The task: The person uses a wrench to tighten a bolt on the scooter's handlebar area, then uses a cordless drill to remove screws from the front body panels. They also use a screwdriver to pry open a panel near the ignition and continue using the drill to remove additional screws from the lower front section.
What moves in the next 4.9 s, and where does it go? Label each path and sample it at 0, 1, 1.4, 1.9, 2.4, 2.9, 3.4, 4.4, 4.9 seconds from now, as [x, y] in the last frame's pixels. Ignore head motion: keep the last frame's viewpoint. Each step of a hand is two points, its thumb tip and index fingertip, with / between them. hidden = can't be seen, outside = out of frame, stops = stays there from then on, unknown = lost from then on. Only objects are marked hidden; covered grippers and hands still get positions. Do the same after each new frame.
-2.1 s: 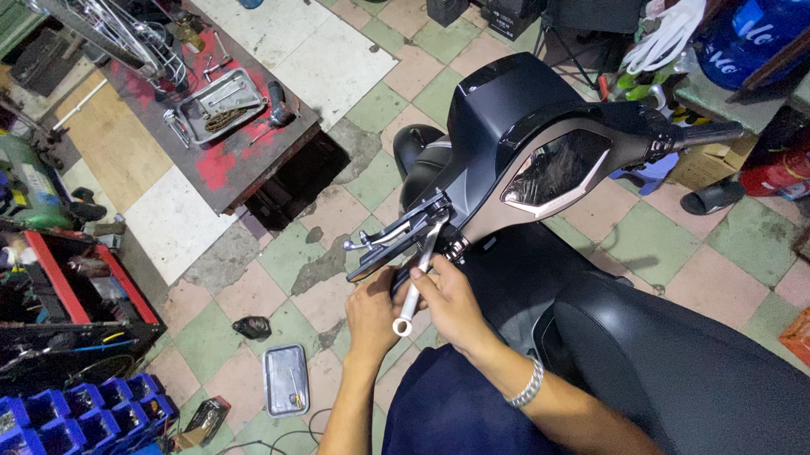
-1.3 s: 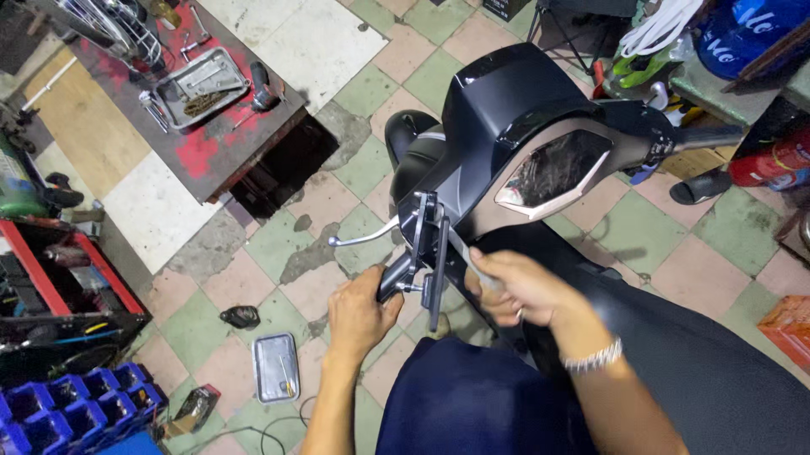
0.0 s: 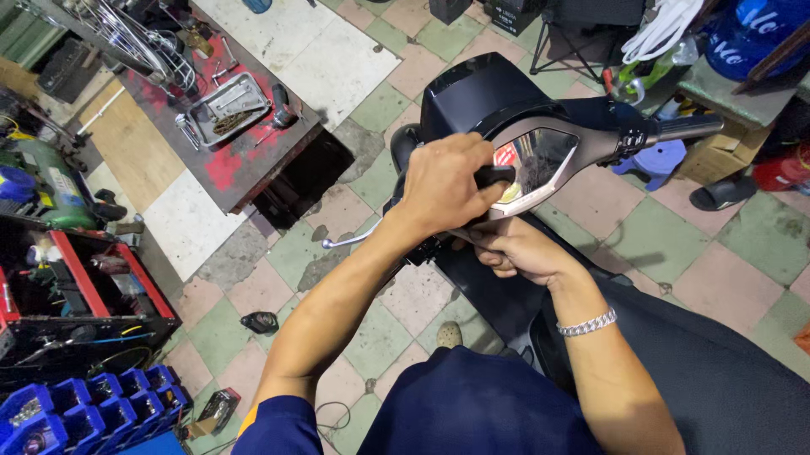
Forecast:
silver combination wrench: [468, 235] [480, 223] [462, 234] [519, 264] [545, 204] [518, 125] [485, 98] [439, 85] [415, 78]
black rear-view mirror with metal stem: [487, 177] [474, 148] [483, 145] [488, 221] [459, 202] [450, 172] [434, 177] [455, 196] [406, 164]
black scooter handlebar with dashboard: [532, 162] [529, 159] [528, 158] [514, 159] stops
left hand: [501, 189]/[485, 163] [489, 154]/[465, 143] [494, 154]/[470, 133] [477, 255]/[480, 216] [417, 235]/[406, 191] [418, 223]/[399, 205] [422, 226]/[398, 212] [422, 232]/[411, 190] [430, 219]/[401, 173]
right hand: [472, 235]/[462, 248] [497, 228]/[487, 245] [461, 246]/[463, 254] [505, 271]/[500, 300] [507, 204]/[508, 229] [477, 142]/[473, 145] [452, 132]/[455, 130] [478, 229]/[490, 224] [414, 103]/[429, 127]

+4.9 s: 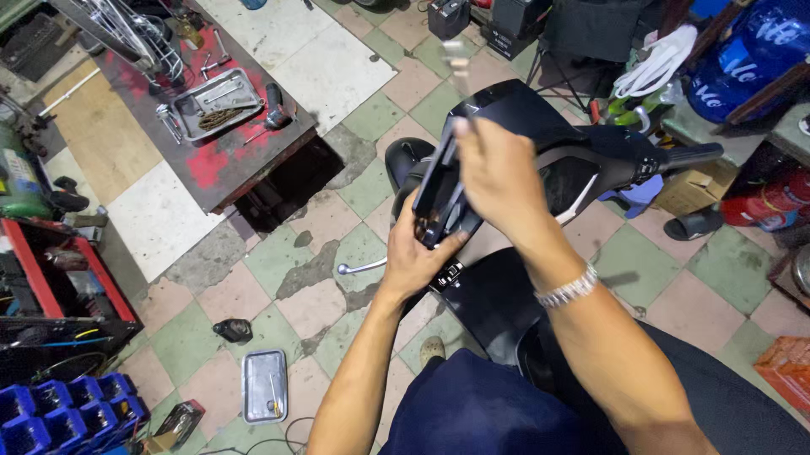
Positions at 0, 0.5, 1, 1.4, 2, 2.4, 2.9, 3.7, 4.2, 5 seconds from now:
silver combination wrench: [464, 99] [393, 393] [477, 144] [501, 157] [538, 179] [424, 117] [281, 264] [317, 335] [543, 377] [493, 376]
black rear-view mirror with metal stem: [439, 183] [451, 272] [442, 179] [415, 243] [480, 197] [420, 178] [419, 244] [406, 233] [482, 348] [473, 310]
left hand: [461, 240]/[433, 192] [433, 267]/[428, 209] [447, 260]/[431, 223] [443, 253]/[442, 218] [427, 255]/[429, 223] [435, 272]/[427, 230] [442, 239]/[430, 220] [419, 199]/[404, 199] [485, 347]/[477, 365] [487, 320]/[483, 325]
right hand: [462, 124]/[471, 148] [443, 397]/[440, 383] [477, 167]/[474, 174] [341, 299]/[337, 288] [516, 198]/[513, 215] [408, 148]/[419, 162] [308, 282]/[327, 275] [371, 353]/[372, 334] [538, 384]/[529, 399] [492, 378]/[484, 379]

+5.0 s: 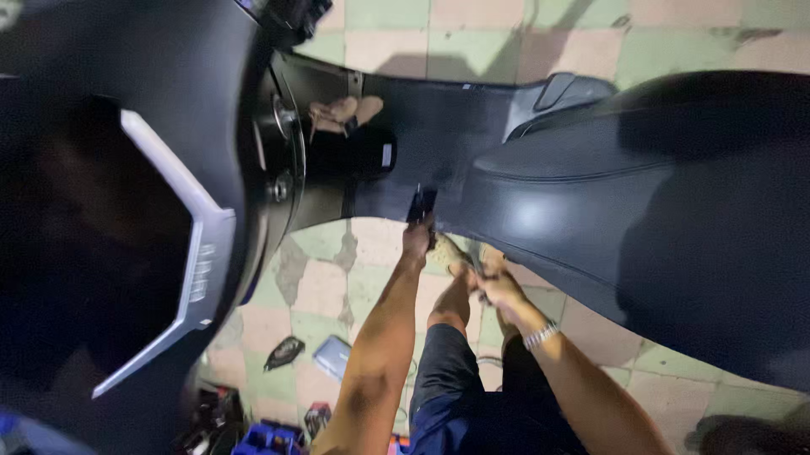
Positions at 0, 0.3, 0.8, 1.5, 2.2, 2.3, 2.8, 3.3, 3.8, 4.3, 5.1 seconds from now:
silver combination wrench: [478, 267] [444, 203] stops
black rear-view mirror with metal stem: [421, 206] [421, 176] stops
left hand: [434, 215]/[434, 224] [433, 246]/[427, 254] [469, 304]/[474, 306] [541, 363]/[535, 357] [541, 414]/[534, 409] [540, 431]/[531, 423] [530, 431]/[522, 422] [529, 437]/[521, 429] [559, 444]/[551, 434] [611, 434]/[605, 431] [408, 368]/[411, 356]
right hand: [474, 279]/[469, 283] [460, 281]/[462, 289] [501, 307]/[493, 302] [516, 425]/[513, 411] outside/[491, 447] outside/[492, 452] [478, 451]/[479, 441] outside outside/[525, 446] outside/[619, 452] [468, 365]/[458, 354]

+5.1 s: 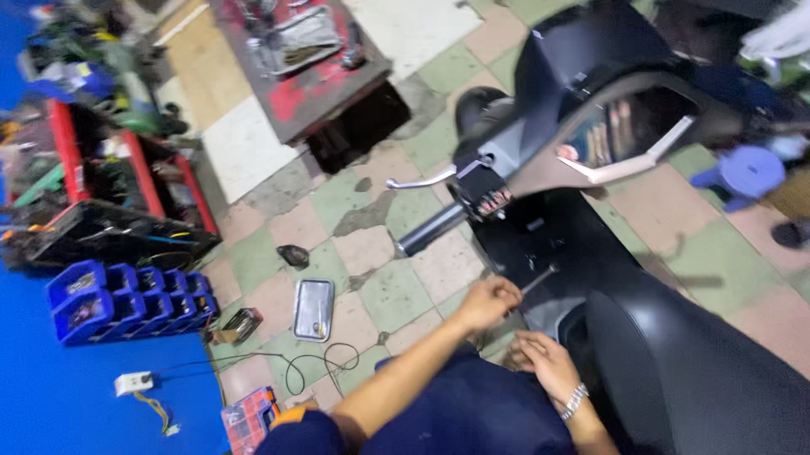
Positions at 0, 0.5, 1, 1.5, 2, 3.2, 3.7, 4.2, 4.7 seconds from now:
grey and red cordless drill: [351, 48] [351, 48] [351, 48] [351, 48] [351, 48] [336, 140] [331, 273] [329, 319] [331, 328]
left hand: [512, 300]/[514, 299] [422, 289]/[419, 280] [336, 219]/[341, 219] [351, 121]/[355, 120] [354, 66]/[345, 59] [302, 117]/[328, 128] [333, 265]/[346, 272] [330, 282]/[340, 290] [353, 273]/[362, 280]
right hand: [523, 342]/[514, 335] [439, 279]/[440, 282] [363, 204]/[361, 203] [407, 107]/[406, 110] [334, 91]/[334, 94] [305, 125]/[336, 147] [315, 242]/[318, 246] [317, 285]/[318, 291] [327, 291]/[334, 305]

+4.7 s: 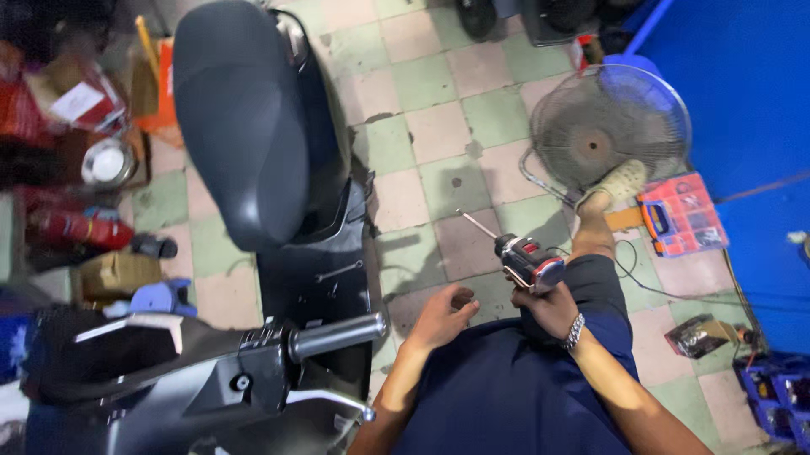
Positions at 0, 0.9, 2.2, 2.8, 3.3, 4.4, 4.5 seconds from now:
grey and red cordless drill: [530, 265] [467, 261] [393, 367] outside outside outside outside
left hand: [476, 305]/[471, 297] [354, 435]/[374, 392] outside [241, 421]/[248, 420] [231, 428]/[238, 429] [214, 432]/[221, 434] [215, 432]/[222, 435]
right hand: [513, 296]/[509, 279] [462, 295]/[459, 286] [402, 379]/[377, 347] outside/[309, 436] outside/[301, 454] outside outside

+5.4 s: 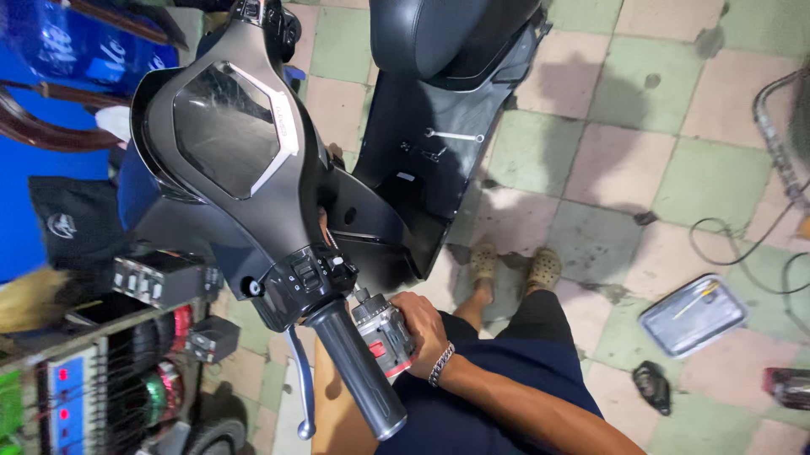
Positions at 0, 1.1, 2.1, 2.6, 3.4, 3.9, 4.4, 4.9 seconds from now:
grey and red cordless drill: [381, 334] [567, 108] [478, 160] [475, 159] [468, 157] [469, 155] [468, 154] [496, 115]
left hand: [322, 224]/[326, 230] [462, 177]/[464, 182] [450, 212]/[451, 207] [448, 210]/[448, 205] [448, 211]/[447, 204] [448, 216]/[439, 212] [446, 222]/[438, 216] [447, 193]/[446, 190]
right hand: [377, 338]/[388, 307] [569, 135]/[560, 133] [489, 174]/[481, 177] [487, 173]/[476, 177] [482, 171]/[480, 172] [481, 167]/[470, 175] [479, 168]/[470, 177] [508, 132]/[495, 139]

